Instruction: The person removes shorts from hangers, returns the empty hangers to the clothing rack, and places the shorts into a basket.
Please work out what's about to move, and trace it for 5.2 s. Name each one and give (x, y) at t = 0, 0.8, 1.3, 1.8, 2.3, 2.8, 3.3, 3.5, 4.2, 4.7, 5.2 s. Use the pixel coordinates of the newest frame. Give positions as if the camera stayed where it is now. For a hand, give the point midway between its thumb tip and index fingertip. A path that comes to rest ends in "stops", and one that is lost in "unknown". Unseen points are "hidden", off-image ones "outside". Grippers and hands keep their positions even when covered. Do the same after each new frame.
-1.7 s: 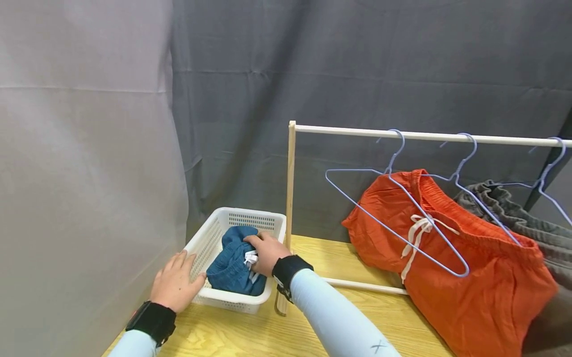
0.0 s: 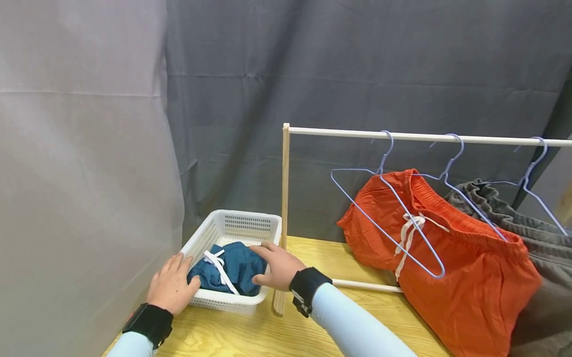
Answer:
left hand: (205, 264) (205, 264) (206, 264) (207, 263) (209, 257) (238, 237) (267, 224) (275, 220) (294, 206) (298, 202) (298, 201)
right hand: (261, 260) (316, 272) (340, 276) (356, 283) (361, 289) (363, 291) (365, 292) (365, 293) (367, 295) stops

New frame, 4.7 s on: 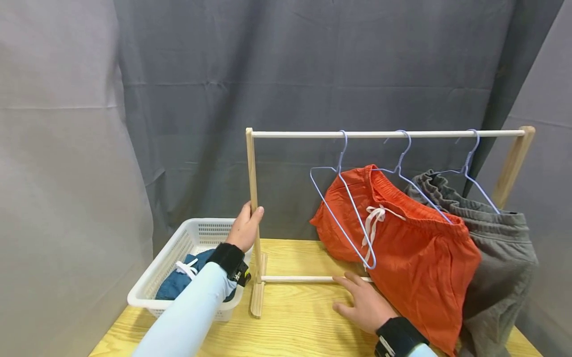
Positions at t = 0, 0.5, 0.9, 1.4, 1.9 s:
right hand: (340, 289) (342, 289) (348, 284) (368, 265) (380, 244)

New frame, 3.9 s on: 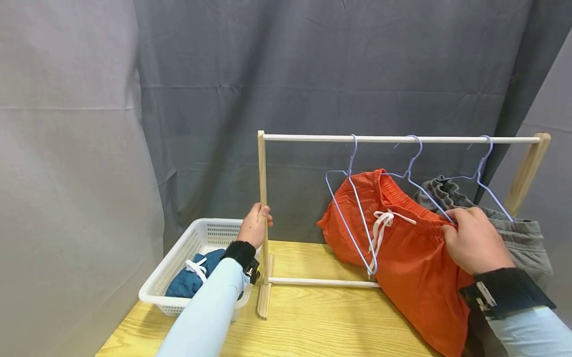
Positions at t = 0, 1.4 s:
right hand: (449, 221) (458, 213)

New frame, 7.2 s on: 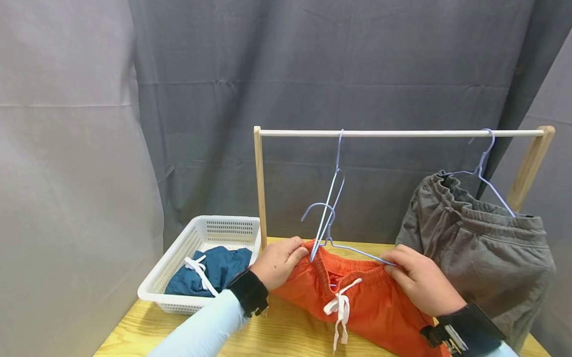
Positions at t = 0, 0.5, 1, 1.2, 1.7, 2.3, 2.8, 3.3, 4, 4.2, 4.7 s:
orange shorts with white drawstring: (357, 297) (353, 296) (350, 290) (349, 291) (349, 294) (334, 305) (334, 306) (333, 307) (329, 306) stops
light blue wire hanger: (332, 247) (323, 238) (319, 232) (317, 231) (319, 233) (324, 240) (325, 241) (330, 239) (347, 231) (351, 228) (361, 222)
left hand: (316, 250) (306, 243) (301, 241) (301, 241) (303, 242) (305, 245) (308, 245) (303, 248) (297, 247) stops
right hand: (387, 264) (400, 260) (408, 253) (408, 253) (406, 252) (403, 254) (405, 257) (412, 256) (431, 255) (436, 252) (451, 246)

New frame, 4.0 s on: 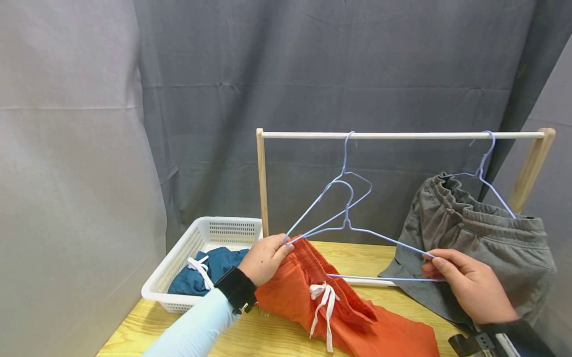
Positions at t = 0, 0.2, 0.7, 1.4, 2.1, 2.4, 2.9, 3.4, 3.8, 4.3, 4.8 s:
orange shorts with white drawstring: (331, 306) (331, 307) (329, 309) (330, 315) (330, 319) (329, 321) (324, 320) stops
light blue wire hanger: (349, 232) (353, 229) (362, 223) (391, 207) (419, 185) (429, 170) (415, 172) (405, 177) stops
left hand: (299, 248) (299, 248) (296, 248) (295, 250) (296, 257) (295, 259) (291, 255) (289, 254) (282, 254) (266, 255) (229, 263)
right hand: (432, 256) (437, 253) (451, 247) (490, 237) (517, 226) (522, 216) (495, 215) (470, 228) (452, 244) (444, 249) (442, 251)

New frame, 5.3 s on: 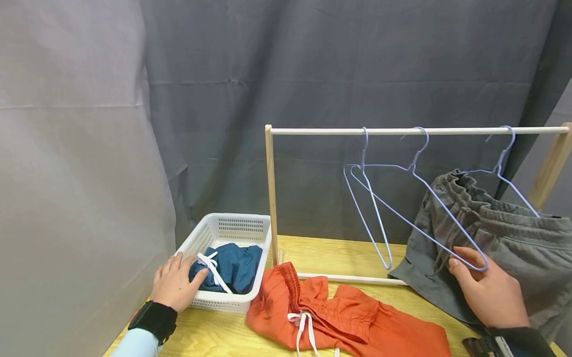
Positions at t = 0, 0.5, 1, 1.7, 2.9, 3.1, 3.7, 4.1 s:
orange shorts with white drawstring: (338, 318) (338, 318) (338, 318) (338, 318) (338, 318) (338, 318) (338, 318) (304, 319)
right hand: (454, 253) (449, 256) (444, 261) (404, 264) (327, 286) (319, 291) (308, 312) (308, 315)

